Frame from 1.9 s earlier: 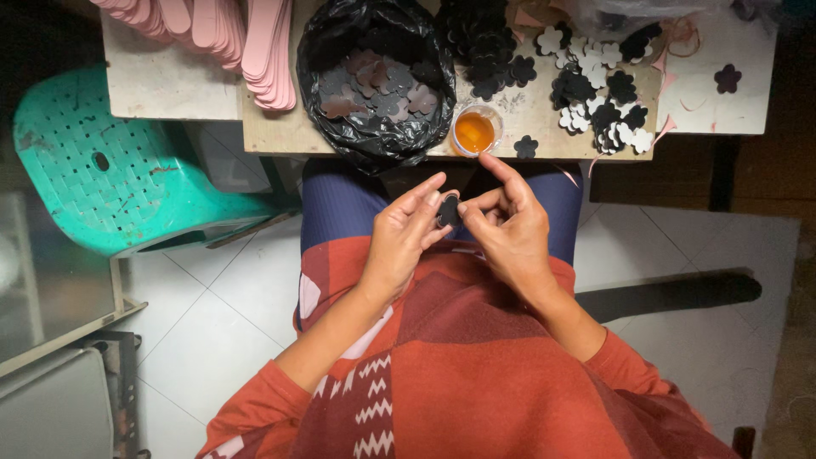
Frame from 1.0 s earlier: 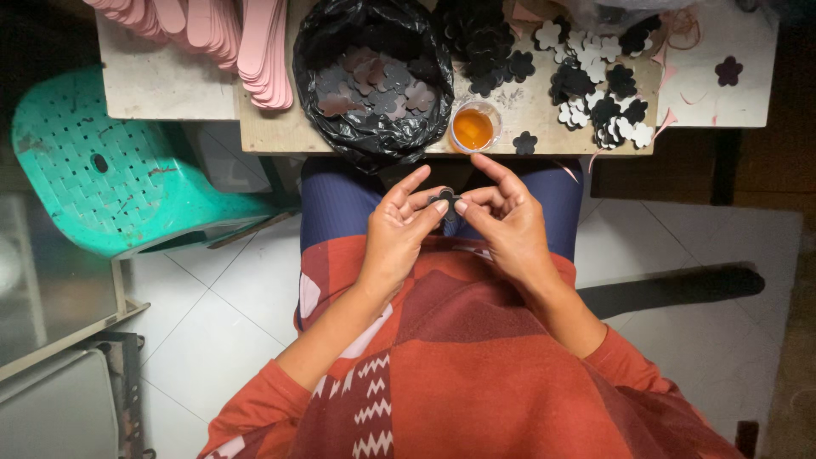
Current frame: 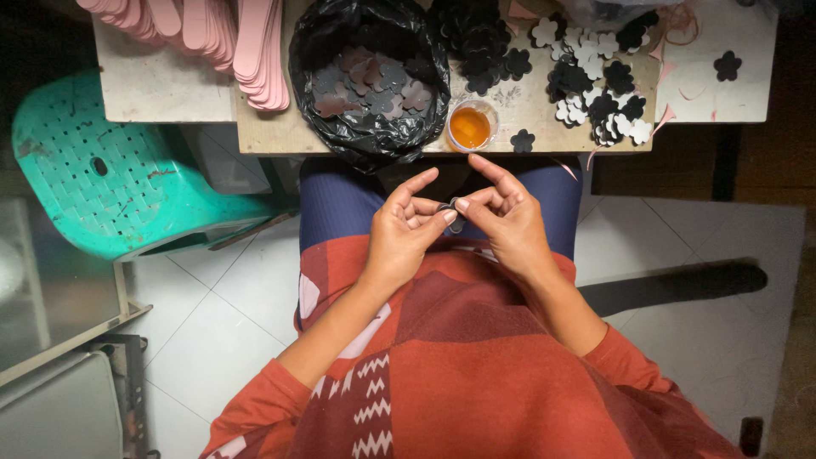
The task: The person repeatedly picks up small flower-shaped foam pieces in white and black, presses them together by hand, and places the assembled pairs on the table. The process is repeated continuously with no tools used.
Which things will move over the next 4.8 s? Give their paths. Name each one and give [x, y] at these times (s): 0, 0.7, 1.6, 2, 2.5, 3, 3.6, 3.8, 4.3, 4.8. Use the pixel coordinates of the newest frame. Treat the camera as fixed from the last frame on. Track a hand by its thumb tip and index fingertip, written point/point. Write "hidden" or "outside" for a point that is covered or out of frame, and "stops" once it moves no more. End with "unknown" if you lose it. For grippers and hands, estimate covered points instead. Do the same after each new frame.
black and brown layered foam flower: [451, 214] [446, 205] [449, 200] [450, 204] [453, 213] [528, 92] [517, 62] stops
left hand: [450, 214]/[434, 171] [441, 205]/[425, 171] [444, 208]/[432, 175] [443, 205]/[434, 172] [448, 204]/[445, 176] [427, 195]/[435, 190] [430, 193]/[437, 184] [436, 194]/[444, 185] [431, 196]/[438, 186] [442, 197]/[446, 185]
right hand: [462, 203]/[473, 161] [466, 203]/[477, 161] [465, 204]/[479, 159] [462, 205]/[477, 160] [466, 205]/[478, 156] [547, 83]/[580, 40] [628, 112]/[704, 75] [624, 123]/[705, 83] [580, 122]/[645, 74] [575, 135]/[614, 96]

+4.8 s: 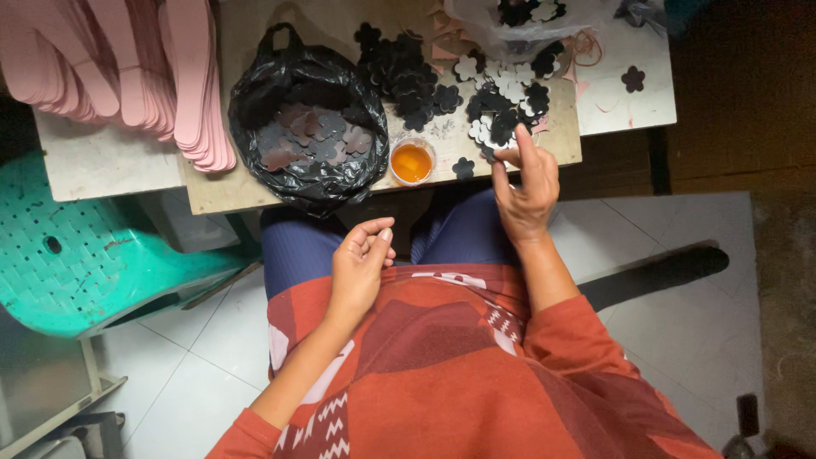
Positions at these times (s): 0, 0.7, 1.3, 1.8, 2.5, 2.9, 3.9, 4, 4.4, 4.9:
black and white foam flower: [500, 153] [392, 243] [381, 244] [385, 239] [380, 229] [388, 228] [393, 234] [394, 233] [391, 233] [399, 228]
left hand: [390, 233]/[393, 221] [392, 238]/[391, 228] [383, 237]/[386, 226] [378, 237]/[383, 216] [368, 229]/[368, 208] [374, 228]/[372, 201] [378, 232]/[376, 205] [380, 232]/[377, 205] [370, 226]/[368, 206] [297, 120]/[286, 103]
right hand: [500, 161]/[521, 126] [412, 226]/[431, 171] [389, 195]/[402, 162] [393, 194]/[405, 160] [407, 212]/[427, 198] [408, 248]/[392, 235] [426, 228]/[419, 205] [414, 237]/[408, 210] [410, 234]/[407, 214] [416, 233]/[420, 200]

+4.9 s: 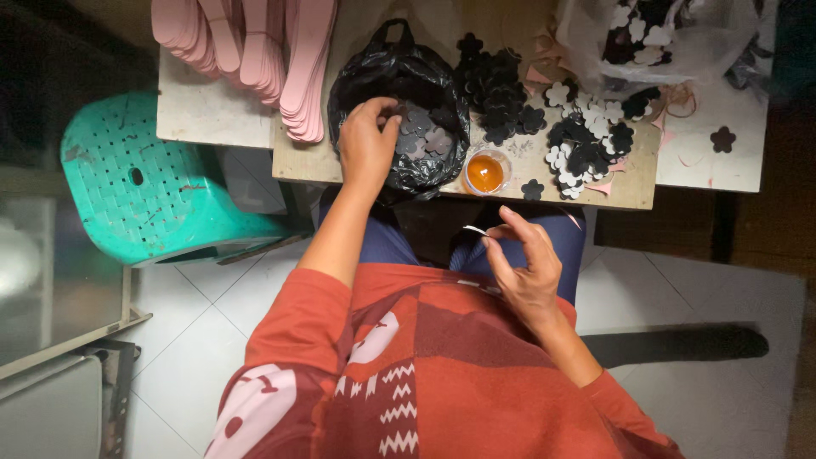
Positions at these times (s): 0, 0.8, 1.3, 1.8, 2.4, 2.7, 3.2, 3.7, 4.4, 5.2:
black and white foam flower: [476, 231] [488, 179] [452, 190] [470, 226] [468, 241] [462, 240] [461, 238] [459, 236] [460, 237] [463, 242]
brown foam flower: hidden [445, 188] [450, 230] [452, 227] [456, 228] [460, 235] [460, 235] [459, 235] [460, 236] [464, 242]
left hand: [401, 109]/[395, 92] [434, 184]/[434, 186] [441, 227]/[438, 228] [442, 219]/[437, 221] [443, 223]/[458, 209] [434, 217]/[460, 213] [437, 218]/[462, 218] [448, 225]/[460, 219] [457, 236]/[456, 215] [460, 241]/[453, 213]
right hand: [489, 239]/[506, 208] [496, 196]/[548, 157] [474, 202]/[521, 154] [488, 233]/[513, 176] [485, 241]/[502, 188] [479, 240]/[497, 188] [481, 236]/[498, 187] [476, 234]/[495, 188] [474, 241]/[491, 197] [475, 243]/[489, 202]

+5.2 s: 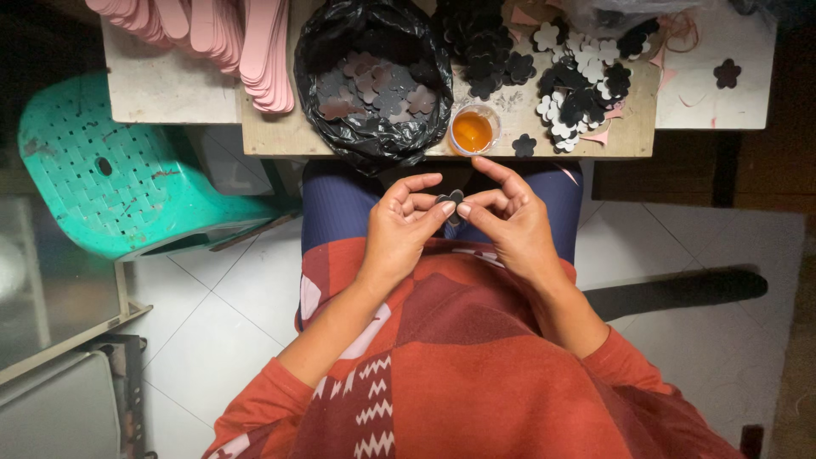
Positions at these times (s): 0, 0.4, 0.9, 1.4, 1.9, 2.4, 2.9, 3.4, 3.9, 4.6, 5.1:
black and white foam flower: [453, 208] [453, 207] [449, 204] [450, 206] [453, 206] [445, 207] [445, 212] [473, 160] [520, 67] stops
brown foam flower: [453, 208] [453, 208] [449, 204] [449, 207] [452, 206] [445, 207] [448, 211] [478, 157] hidden hidden hidden
black and white foam flower: hidden hidden hidden hidden hidden hidden hidden hidden hidden [589, 118] [529, 165]
left hand: [448, 206]/[438, 177] [446, 206]/[436, 176] [443, 202]/[433, 175] [444, 204]/[435, 175] [403, 190]/[402, 181] [442, 204]/[432, 178] [446, 207]/[440, 182] [427, 191]/[422, 168] [417, 191]/[414, 174] [430, 196]/[428, 179] [455, 204]/[455, 179]
right hand: [463, 207]/[476, 162] [463, 212]/[478, 162] [472, 197]/[480, 156] [461, 206]/[473, 162] [466, 206]/[478, 160] [473, 201]/[481, 161] [462, 212]/[474, 163] [495, 158]/[518, 110] [588, 77]/[629, 38] [570, 117]/[630, 61] [550, 165]/[584, 105]

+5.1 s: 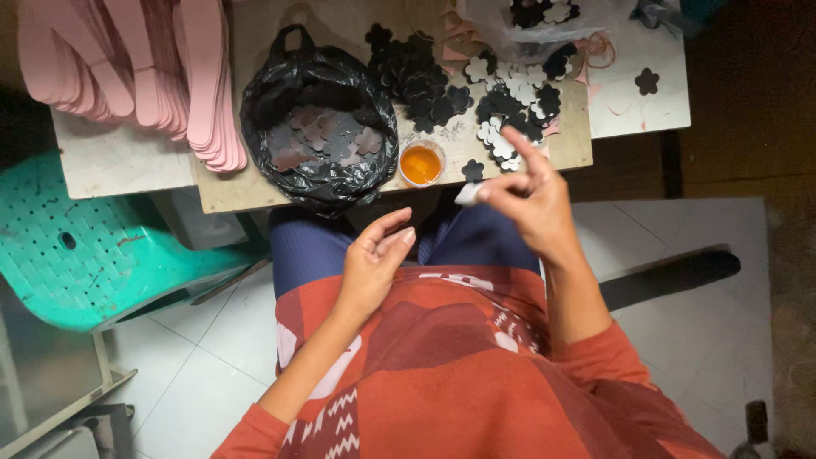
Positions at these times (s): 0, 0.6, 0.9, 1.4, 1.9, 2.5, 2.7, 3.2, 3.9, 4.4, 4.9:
black and white foam flower: [469, 194] [413, 243] [392, 241] [383, 242] [381, 234] [390, 229] [391, 232] [391, 234] [392, 242] [401, 233] [399, 234]
left hand: [408, 238]/[406, 214] [408, 241]/[409, 225] [389, 239]/[393, 227] [380, 240]/[384, 224] [376, 234]/[377, 214] [379, 235]/[379, 204] [380, 236]/[379, 205] [377, 235]/[376, 205] [386, 240]/[386, 211] [313, 128]/[306, 114] [290, 125]/[284, 112]
right hand: [487, 192]/[509, 134] [422, 239]/[437, 181] [415, 200]/[423, 166] [396, 197]/[408, 170] [406, 206]/[429, 187] [405, 245]/[391, 233] [405, 246]/[390, 233] [422, 232]/[407, 215] [405, 244]/[396, 214] [419, 236]/[422, 199] [416, 239]/[417, 200]

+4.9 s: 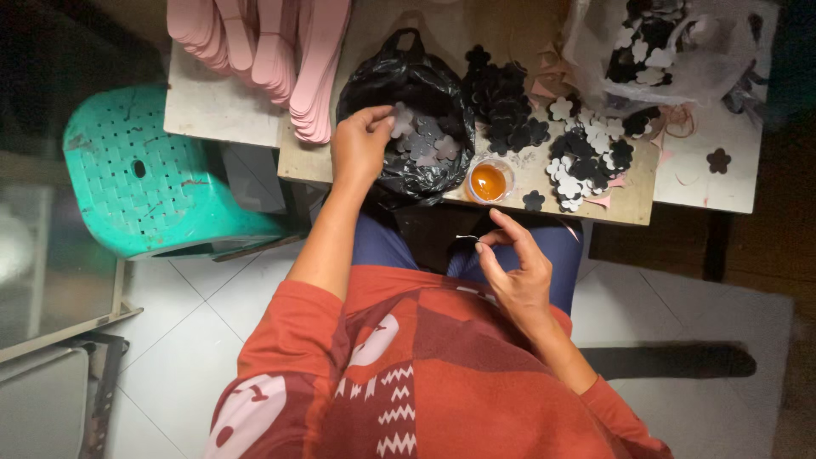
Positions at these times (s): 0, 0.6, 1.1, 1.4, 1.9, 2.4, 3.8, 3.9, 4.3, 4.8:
black and white foam flower: [468, 238] [461, 239] [461, 238] [464, 237] [464, 238] [468, 242] [456, 256] stops
brown foam flower: hidden hidden [379, 130] [369, 129] [383, 146] [425, 223] [454, 253] stops
left hand: [394, 114]/[391, 101] [399, 129]/[389, 132] [393, 136]/[381, 102] [391, 124]/[359, 88] [373, 127]/[397, 120] [435, 222]/[433, 213] [438, 237]/[461, 241] [440, 237]/[462, 243] [452, 257]/[460, 239] [450, 254]/[458, 242]

